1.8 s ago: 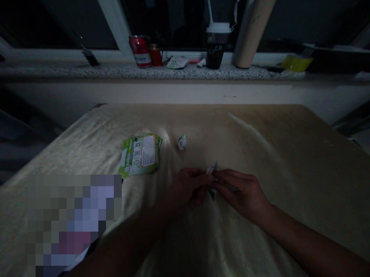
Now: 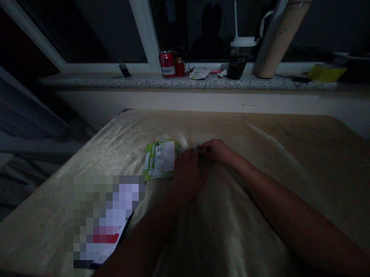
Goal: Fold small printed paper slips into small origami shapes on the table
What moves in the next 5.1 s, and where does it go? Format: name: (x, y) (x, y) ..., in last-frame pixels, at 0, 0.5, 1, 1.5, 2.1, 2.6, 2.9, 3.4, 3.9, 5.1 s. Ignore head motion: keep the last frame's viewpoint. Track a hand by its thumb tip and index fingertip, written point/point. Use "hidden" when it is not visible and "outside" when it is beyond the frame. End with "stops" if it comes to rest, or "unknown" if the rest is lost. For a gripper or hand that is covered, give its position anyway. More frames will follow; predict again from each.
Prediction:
printed paper slip with yellow stripe: (161, 158) (161, 158) (161, 158) (161, 158) (161, 158) (164, 153) (164, 153) (164, 153) (168, 152) (256, 200)
left hand: (203, 165)/(199, 152) (204, 167)/(201, 152) (201, 164)/(200, 153) (189, 165)/(187, 158) (178, 171)/(170, 163) (175, 172)/(170, 164) (173, 167)/(171, 170) (174, 167)/(172, 171) (182, 161)/(178, 166) (233, 170)/(225, 173)
right hand: (200, 153)/(196, 152) (201, 152)/(196, 153) (198, 152)/(195, 150) (206, 152)/(203, 154) (218, 171)/(212, 168) (218, 168)/(214, 167) (218, 169)/(214, 167) (219, 169)/(215, 167) (218, 169)/(214, 167) (248, 174)/(230, 168)

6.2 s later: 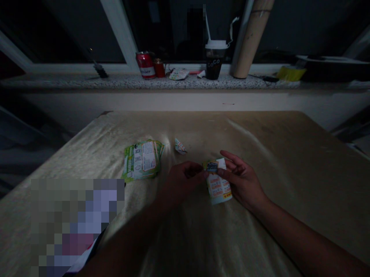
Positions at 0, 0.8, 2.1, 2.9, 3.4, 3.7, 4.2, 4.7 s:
printed paper slip with yellow stripe: (218, 182) (215, 183) (215, 185) (214, 185) (215, 185) (215, 185) (213, 184) (211, 185)
left hand: (208, 173)/(204, 172) (205, 172)/(206, 173) (204, 170)/(204, 170) (204, 170)/(204, 170) (204, 170)/(204, 171) (204, 170)/(204, 172) (202, 170)/(203, 171) (200, 169)/(201, 170)
right hand: (218, 171)/(221, 153) (218, 170)/(218, 159) (215, 172)/(218, 171) (215, 172)/(217, 171) (215, 172)/(218, 173) (215, 173)/(218, 172) (217, 171)/(218, 174) (220, 171)/(216, 172)

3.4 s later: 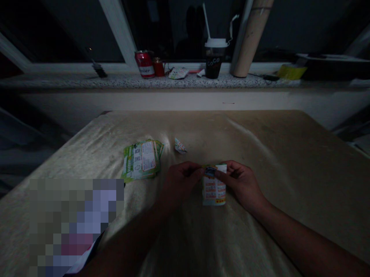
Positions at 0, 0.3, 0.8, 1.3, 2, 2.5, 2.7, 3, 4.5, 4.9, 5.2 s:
printed paper slip with yellow stripe: (214, 185) (214, 185) (212, 184) (211, 185) (210, 186) (209, 185) (209, 184) (209, 182) (221, 186) (218, 174) (214, 179)
left hand: (203, 170)/(204, 171) (203, 170)/(204, 172) (201, 170)/(203, 171) (200, 169)/(201, 170) (199, 168)/(200, 170) (199, 167)/(199, 168) (198, 166)/(199, 168) (197, 165)/(198, 166) (202, 175)/(200, 183) (206, 173)/(205, 169) (204, 169)/(204, 170)
right hand: (215, 172)/(218, 173) (215, 173)/(218, 172) (217, 171)/(218, 174) (220, 171)/(215, 172) (219, 169)/(220, 179) (219, 169)/(218, 176) (218, 171)/(219, 179) (216, 172)/(216, 179) (216, 188)/(211, 184) (214, 181)/(211, 176) (210, 186)/(207, 181)

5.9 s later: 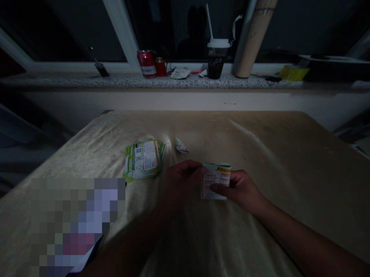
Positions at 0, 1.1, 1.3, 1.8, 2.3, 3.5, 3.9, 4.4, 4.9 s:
printed paper slip with yellow stripe: (216, 181) (220, 187) (220, 187) (220, 187) (220, 187) (214, 184) (212, 187) (215, 189) (208, 186)
left hand: (206, 170)/(204, 170) (210, 174)/(210, 176) (210, 174)/(210, 175) (210, 174)/(209, 173) (209, 175)/(209, 175) (202, 169)/(202, 169) (201, 169)/(202, 170) (202, 169)/(203, 172) (198, 169)/(200, 171)
right hand: (212, 188)/(209, 184) (216, 179)/(220, 181) (216, 178)/(220, 181) (216, 180)/(220, 182) (215, 181)/(220, 183) (222, 173)/(223, 178) (220, 172)/(220, 175) (222, 169)/(220, 174) (216, 176)/(214, 175)

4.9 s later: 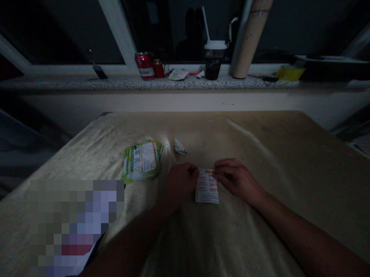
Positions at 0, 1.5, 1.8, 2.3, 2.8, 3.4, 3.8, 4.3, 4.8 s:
printed paper slip with yellow stripe: (207, 186) (207, 186) (207, 187) (207, 186) (207, 186) (207, 187) (207, 180) (215, 181) (218, 185)
left hand: (197, 170)/(199, 172) (200, 173)/(201, 175) (199, 174)/(200, 176) (199, 175)/(199, 177) (199, 174)/(199, 177) (200, 174)/(200, 174) (195, 164)/(197, 166) (207, 173)/(208, 175) (209, 175)/(210, 178)
right hand: (215, 176)/(213, 176) (214, 174)/(213, 175) (214, 174)/(213, 175) (215, 177)/(213, 175) (217, 188)/(214, 176) (224, 211)/(213, 174) (218, 191)/(211, 178) (222, 180)/(220, 181) (223, 177)/(221, 179)

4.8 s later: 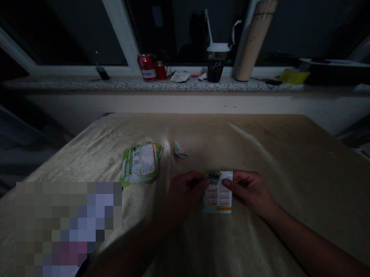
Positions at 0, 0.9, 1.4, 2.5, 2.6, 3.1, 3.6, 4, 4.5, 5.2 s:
printed paper slip with yellow stripe: (218, 192) (218, 194) (218, 192) (217, 192) (215, 191) (211, 196) stops
left hand: (209, 180)/(210, 183) (210, 182)/(211, 183) (210, 181)/(211, 183) (209, 181)/(210, 183) (207, 180)/(208, 183) (204, 182)/(202, 187) stops
right hand: (224, 183)/(221, 185) (226, 185)/(221, 186) (224, 184)/(220, 183) (221, 184)/(221, 187) (220, 183)/(222, 186) (210, 186)/(214, 187) (220, 191)/(225, 191) (221, 186)/(223, 186) (222, 202)/(219, 192) (223, 216)/(219, 192)

